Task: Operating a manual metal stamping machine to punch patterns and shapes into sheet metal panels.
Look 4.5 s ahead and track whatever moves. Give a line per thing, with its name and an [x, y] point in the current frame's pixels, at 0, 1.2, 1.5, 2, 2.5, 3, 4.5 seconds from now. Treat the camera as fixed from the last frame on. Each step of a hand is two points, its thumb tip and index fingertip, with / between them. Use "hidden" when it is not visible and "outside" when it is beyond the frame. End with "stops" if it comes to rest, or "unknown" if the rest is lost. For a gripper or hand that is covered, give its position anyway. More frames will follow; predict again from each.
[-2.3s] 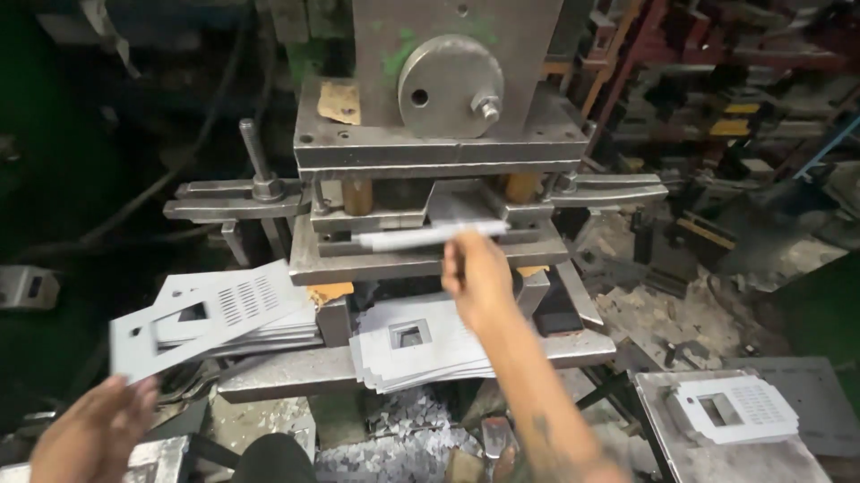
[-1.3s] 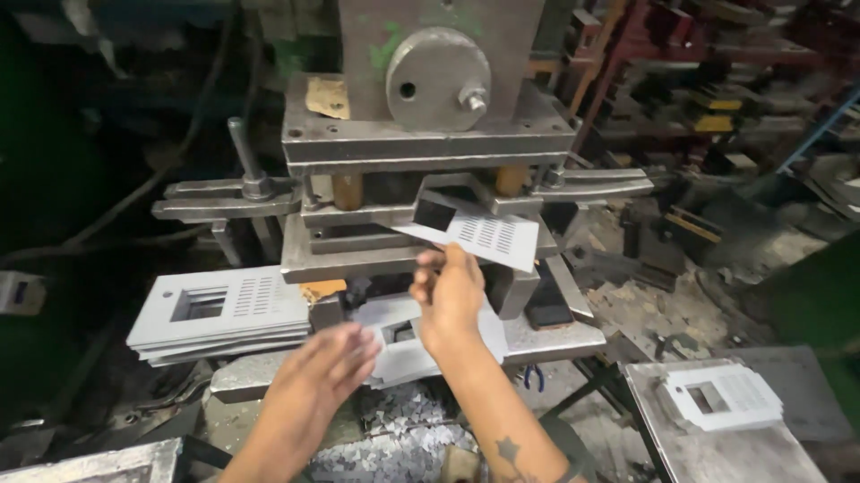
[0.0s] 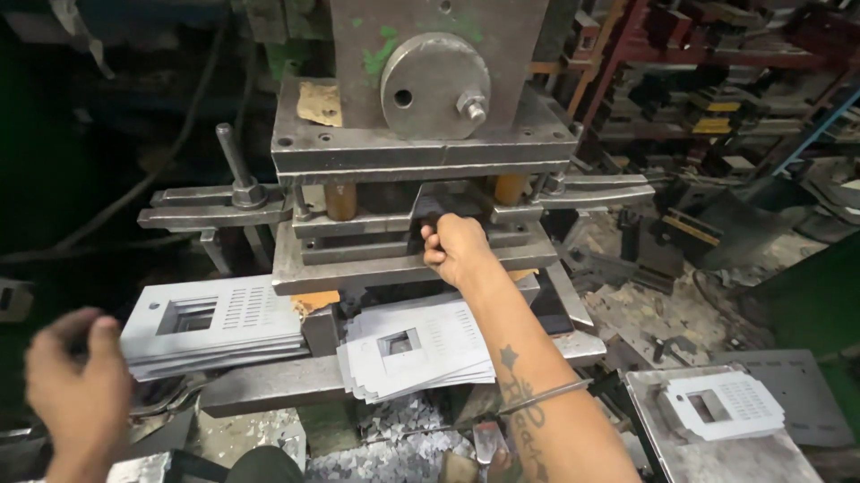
grey slotted sheet metal panel: [435, 208] [439, 314] [424, 347] stops
grey slotted sheet metal panel: [210, 313] [210, 315] [195, 332] [198, 335] [171, 322] [81, 334] [444, 212]
left hand: [110, 327]/[90, 329] [101, 345]/[104, 350] [84, 377]/[102, 396] [99, 387]/[99, 404] [54, 376]/[83, 384] outside/[15, 393] [216, 462]/[236, 459]
right hand: [438, 232]/[431, 224] [478, 344]/[471, 357] [461, 372]/[447, 394] [441, 382]/[430, 402] [447, 382]/[437, 404] [455, 393]/[445, 412] [452, 234]/[445, 226]

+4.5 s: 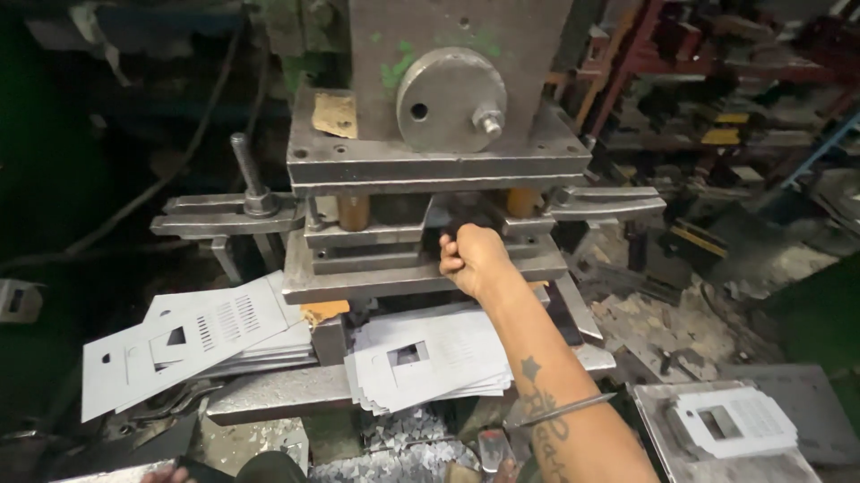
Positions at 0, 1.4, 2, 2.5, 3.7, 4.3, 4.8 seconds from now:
grey slotted sheet metal panel: [449, 219] [450, 218] [444, 218] [427, 347] [417, 356] stops
grey slotted sheet metal panel: [195, 337] [195, 337] [185, 339] [220, 327] [456, 242] [439, 233] [433, 235]
left hand: [216, 465]/[236, 462] [88, 419]/[95, 415] [84, 405]/[93, 409] [110, 396]/[108, 391] [288, 425]/[304, 430] unknown
right hand: [457, 241]/[450, 233] [451, 241]/[443, 236] [448, 230]/[441, 225] [456, 381]/[444, 404] [452, 251]/[443, 255] [445, 257]/[439, 250] [432, 257]/[424, 253]

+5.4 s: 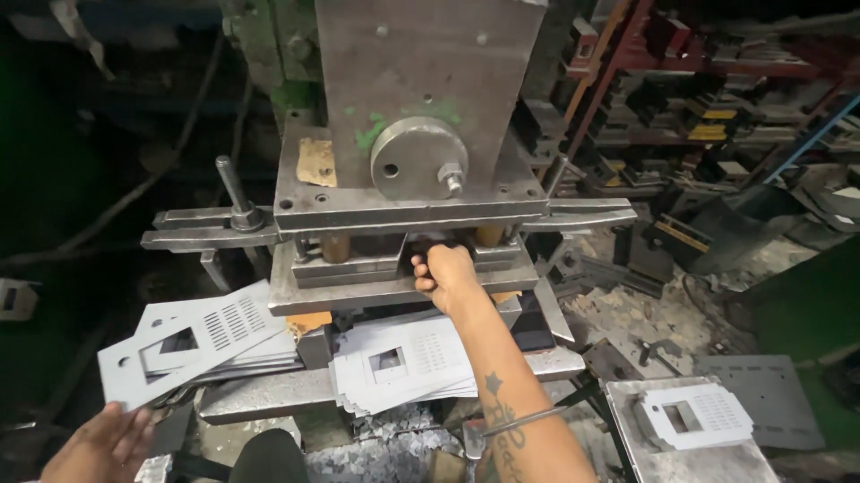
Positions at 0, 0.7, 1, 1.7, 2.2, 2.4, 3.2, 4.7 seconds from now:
grey slotted sheet metal panel: [433, 241] [430, 341] [418, 363] [418, 363] [418, 363] [418, 363] [418, 363] hidden
grey slotted sheet metal panel: [195, 341] [131, 390] [358, 323] [446, 237] [448, 236] [446, 236] [436, 246] [420, 356]
grey slotted sheet metal panel: hidden [225, 327] [225, 327] [225, 327] [225, 327] [225, 327] [208, 343] [444, 232]
left hand: [108, 408]/[118, 413] [4, 444]/[18, 445] [254, 362]/[273, 356] [266, 403]/[283, 404] [86, 444]/[113, 427] [92, 393]/[113, 386] [143, 386]/[122, 373] [289, 400]/[307, 399]
right hand: [428, 253]/[425, 247] [472, 370]/[463, 375] [448, 381]/[435, 390] [452, 253]/[441, 250] [449, 260]/[442, 251] [442, 259]/[434, 254] [442, 252]/[434, 247] [446, 246]/[436, 250]

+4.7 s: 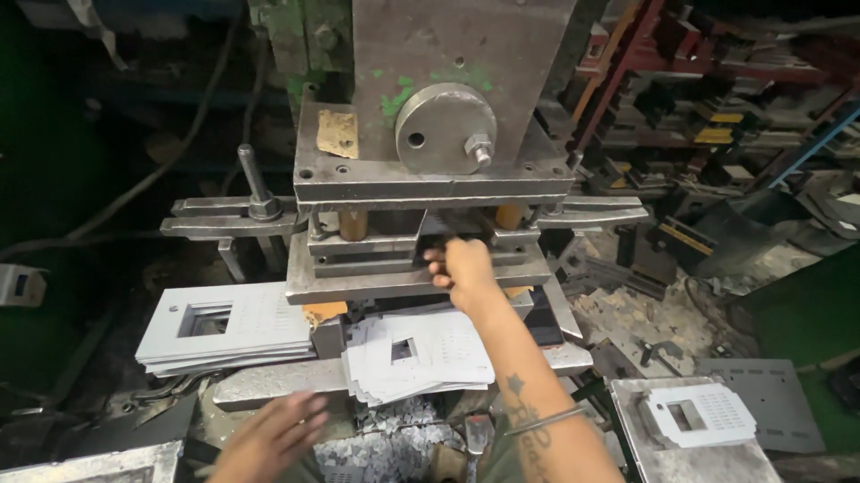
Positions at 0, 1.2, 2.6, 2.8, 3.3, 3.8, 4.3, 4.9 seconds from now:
grey slotted sheet metal panel: [446, 228] [443, 241] [421, 347] stops
grey slotted sheet metal panel: [226, 318] [226, 318] [450, 236] [442, 221] [439, 223] [444, 225] stops
left hand: [290, 396]/[308, 395] [195, 329]/[137, 328] [348, 299]/[365, 294] [324, 357]/[342, 353] [196, 407]/[209, 405] [164, 320]/[178, 317] [115, 325]/[100, 333] [145, 375]/[152, 390]
right hand: [449, 242]/[438, 246] [452, 252]/[439, 242] [432, 251]/[420, 249] [439, 241]/[426, 244] [451, 242]/[443, 238] [442, 247]/[435, 242] [438, 244]/[431, 247] [445, 250]/[435, 247]

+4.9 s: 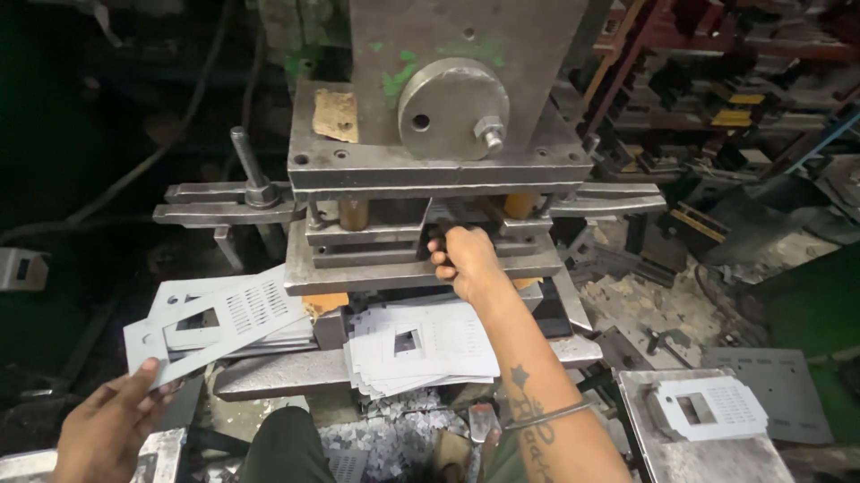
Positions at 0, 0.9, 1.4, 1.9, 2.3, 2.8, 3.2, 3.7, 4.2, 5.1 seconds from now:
grey slotted sheet metal panel: [450, 217] [427, 264] [426, 346] [426, 346] [426, 346] [426, 346] [426, 346] [426, 346] hidden hidden
grey slotted sheet metal panel: [218, 322] [114, 393] [369, 309] [447, 214] [455, 217] [448, 218] [446, 223] [429, 253] [429, 337] [426, 343]
grey slotted sheet metal panel: hidden [215, 325] [215, 325] [215, 325] [215, 325] [215, 325] [203, 336] [158, 344] [246, 260] [449, 217]
left hand: [140, 368]/[148, 382] [12, 459]/[25, 446] [264, 335]/[289, 330] [354, 355]/[375, 353] [182, 450]/[213, 435] [103, 394]/[153, 400] [117, 404]/[129, 407] [78, 415]/[86, 410] [201, 343]/[217, 339] [358, 323]/[383, 311]
right hand: [447, 240]/[437, 237] [458, 284]/[457, 296] [433, 376]/[423, 387] [440, 228]/[431, 233] [449, 238]/[443, 228] [446, 241]/[439, 233] [446, 239]/[437, 231] [456, 263]/[451, 273] [446, 367]/[436, 386] [454, 227]/[438, 231]

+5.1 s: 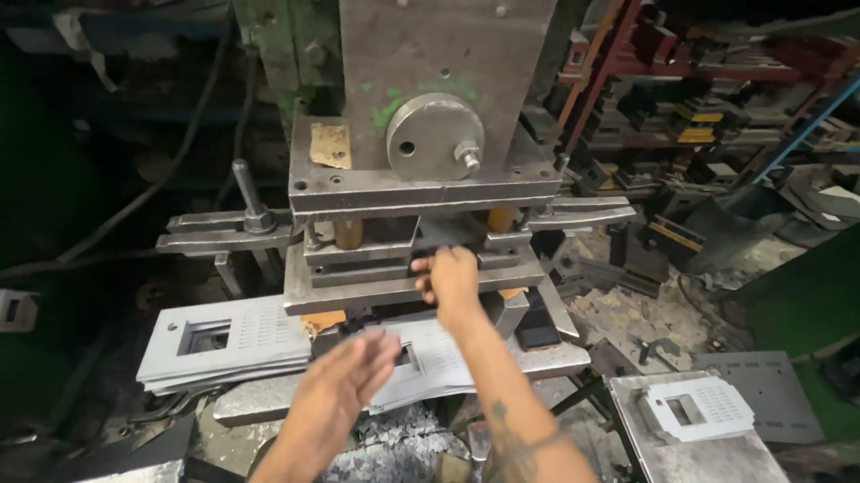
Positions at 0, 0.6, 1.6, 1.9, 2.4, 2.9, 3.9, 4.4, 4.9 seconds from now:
grey slotted sheet metal panel: [441, 236] [451, 234] [440, 237] [437, 242] [423, 263] [421, 357] stops
grey slotted sheet metal panel: [226, 334] [226, 334] [226, 340] [218, 341] [226, 339] [189, 358] [466, 259] [423, 264] [444, 224]
left hand: [355, 340]/[379, 329] [179, 468]/[201, 440] [142, 382]/[153, 387] [125, 424]/[138, 417] [128, 400]/[134, 403] [110, 411]/[122, 418] [332, 394]/[354, 388] [275, 395]/[295, 394] [269, 359]/[287, 353]
right hand: [446, 246]/[431, 251] [445, 255]/[438, 252] [435, 248]/[430, 251] [440, 260]/[433, 251] [445, 277]/[437, 285] [448, 405]/[436, 429] [428, 271]/[424, 269] [456, 262]/[449, 271] [431, 245]/[421, 260]

